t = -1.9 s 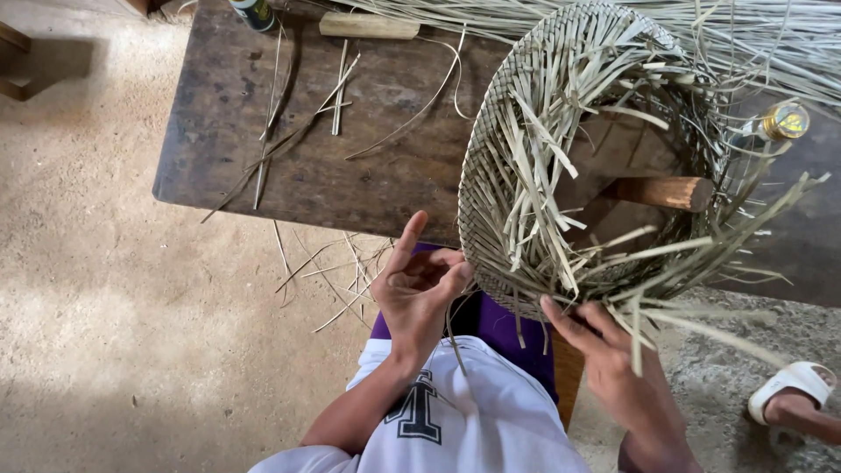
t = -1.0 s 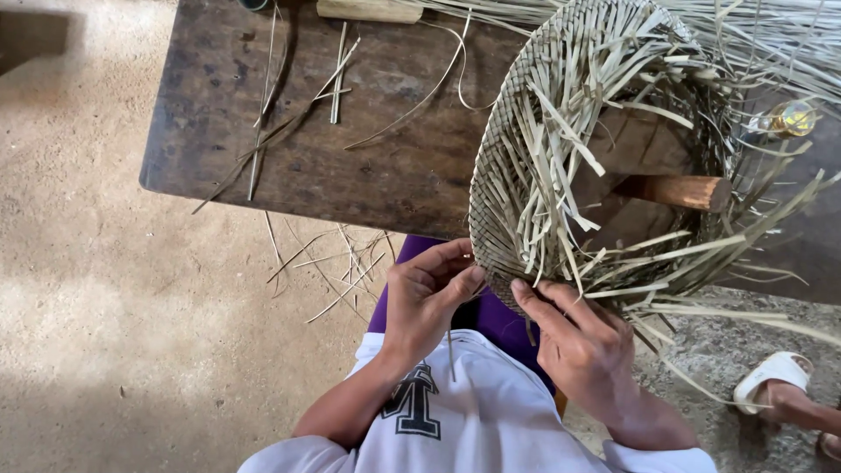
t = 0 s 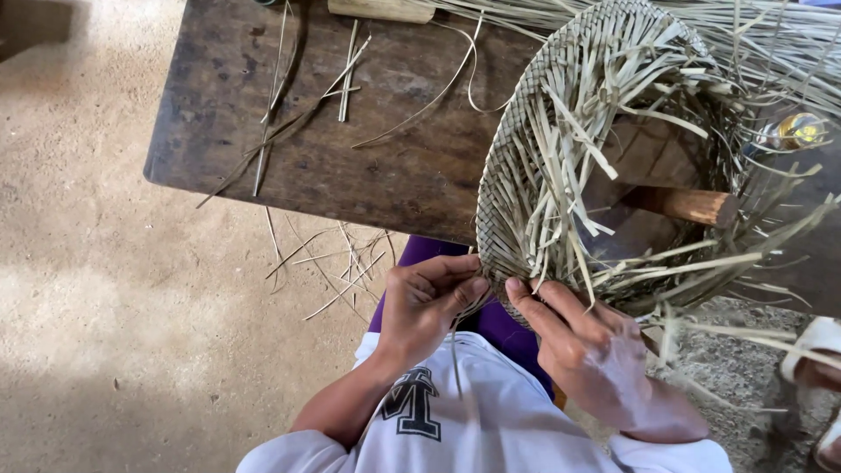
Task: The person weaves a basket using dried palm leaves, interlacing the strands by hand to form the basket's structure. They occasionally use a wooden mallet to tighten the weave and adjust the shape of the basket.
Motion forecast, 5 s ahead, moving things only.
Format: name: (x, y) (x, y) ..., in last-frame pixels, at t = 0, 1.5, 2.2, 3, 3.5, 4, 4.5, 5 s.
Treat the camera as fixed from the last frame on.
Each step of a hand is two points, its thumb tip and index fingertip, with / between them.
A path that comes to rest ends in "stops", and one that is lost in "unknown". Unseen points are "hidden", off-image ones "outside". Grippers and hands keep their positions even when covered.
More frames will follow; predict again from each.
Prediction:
left hand: (483, 287)/(485, 261) (465, 276)/(468, 271) (477, 268)/(460, 277) (492, 283)/(472, 263) (482, 271)/(422, 224) (475, 265)/(429, 246) (480, 272)/(488, 265) (479, 275)/(483, 275)
right hand: (553, 298)/(509, 288) (509, 301)/(512, 289) (516, 300)/(510, 285) (536, 321)/(506, 282) (546, 319)/(497, 282) (615, 354)/(573, 328) (552, 337)/(525, 315) (544, 303)/(507, 288)

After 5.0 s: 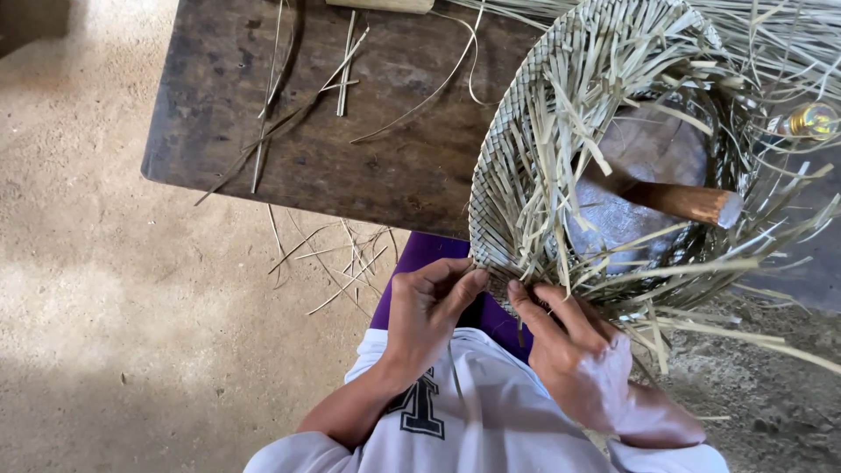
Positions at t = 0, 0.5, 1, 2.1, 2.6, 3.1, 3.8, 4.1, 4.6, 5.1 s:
left hand: (484, 275)/(487, 275) (487, 277)/(493, 278) (477, 282)/(485, 272) (475, 281)/(487, 273) (476, 281)/(481, 268) (479, 281)/(492, 279) (485, 286)/(491, 281) (442, 283)/(458, 260) (429, 402)/(425, 389) (467, 276)/(466, 275)
right hand: (550, 303)/(512, 288) (541, 291)/(519, 287) (552, 297)/(508, 281) (539, 291)/(502, 283) (567, 307)/(499, 282) (534, 300)/(509, 291) (518, 292)/(509, 289) (513, 299)/(512, 289) (520, 299)/(509, 286) (508, 298)/(503, 283)

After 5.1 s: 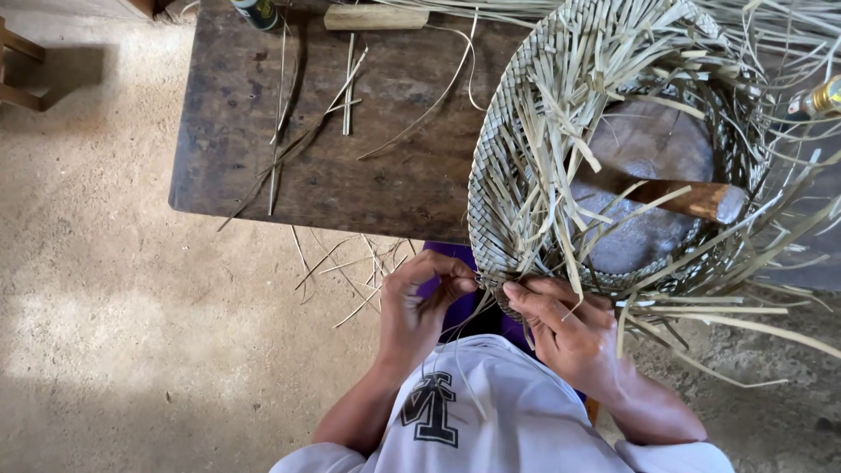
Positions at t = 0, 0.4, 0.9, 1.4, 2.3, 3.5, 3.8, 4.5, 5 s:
woven palm leaf basket: (618, 155) (619, 152) (621, 153) (625, 153) (631, 152) (604, 165) (596, 160) stops
left hand: (473, 281)/(471, 281) (469, 278)/(465, 285) (460, 278)/(469, 284) (500, 282)/(473, 243) (499, 281)/(435, 221) (476, 295)/(469, 251) (482, 292)/(470, 252) (491, 292)/(480, 267) (485, 300)/(484, 272)
right hand: (516, 301)/(509, 286) (515, 301)/(509, 287) (516, 300)/(508, 287) (533, 303)/(514, 290) (569, 322)/(520, 294) (553, 343)/(521, 326) (565, 317)/(512, 298) (540, 302)/(529, 301) (553, 306)/(508, 296)

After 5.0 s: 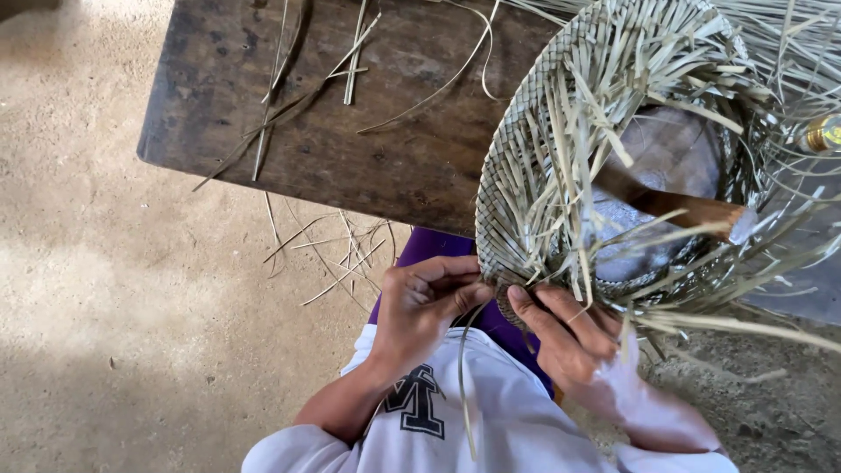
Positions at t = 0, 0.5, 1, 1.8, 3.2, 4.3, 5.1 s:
woven palm leaf basket: (626, 158) (618, 158) (623, 161) (631, 160) (625, 160) (628, 166) (634, 173)
left hand: (490, 294)/(492, 265) (488, 289)/(490, 273) (453, 302)/(475, 286) (448, 303)/(456, 312) (456, 299)/(444, 310) (495, 261)/(463, 269) (485, 288)/(479, 259)
right hand: (556, 306)/(513, 292) (539, 302)/(518, 307) (536, 304)/(523, 301) (513, 306)/(511, 294) (518, 296)/(502, 285) (524, 305)/(509, 300) (552, 319)/(503, 279)

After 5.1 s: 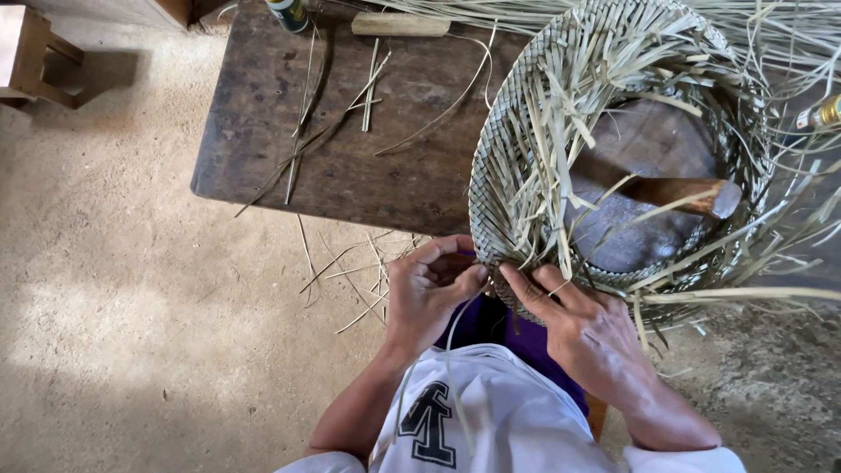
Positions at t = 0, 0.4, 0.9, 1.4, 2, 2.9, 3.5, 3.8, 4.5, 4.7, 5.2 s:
woven palm leaf basket: (620, 155) (613, 152) (602, 159) (602, 158) (587, 153) (592, 149) (593, 149) (596, 149) (597, 152) (597, 154) (588, 152)
left hand: (487, 271)/(482, 247) (488, 275)/(464, 235) (474, 266)/(438, 246) (482, 277)/(474, 256) (483, 272)/(472, 236) (481, 275)/(474, 238) (484, 271)/(480, 244) (483, 273)/(476, 243) (485, 274)/(482, 248) (492, 280)/(488, 258) (472, 281)/(469, 250)
right hand: (563, 307)/(509, 267) (564, 316)/(503, 271) (659, 367)/(610, 342) (554, 323)/(520, 306) (558, 298)/(512, 282) (559, 308)/(525, 290) (548, 293)/(521, 282) (554, 298)/(524, 284) (547, 304)/(535, 289) (550, 302)/(536, 300) (541, 293)/(504, 282)

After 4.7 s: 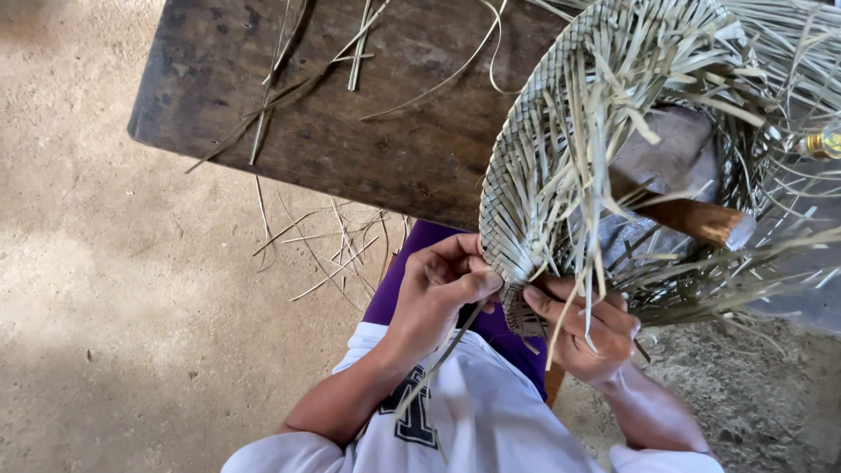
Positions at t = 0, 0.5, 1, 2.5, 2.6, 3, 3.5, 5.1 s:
woven palm leaf basket: (626, 155) (623, 153) (629, 154) (643, 159) (640, 159) (641, 162) (643, 161) (646, 167)
left hand: (499, 283)/(494, 256) (476, 280)/(475, 245) (490, 291)/(488, 260) (438, 356)/(395, 373) (430, 411)/(416, 432) (465, 272)/(472, 270) (476, 267)/(458, 292) (491, 283)/(435, 229)
right hand: (546, 304)/(532, 301) (545, 298)/(508, 284) (538, 294)/(518, 292) (525, 295)/(521, 291) (533, 296)/(518, 289) (519, 296)/(516, 287) (528, 299)/(513, 288) (537, 320)/(522, 293)

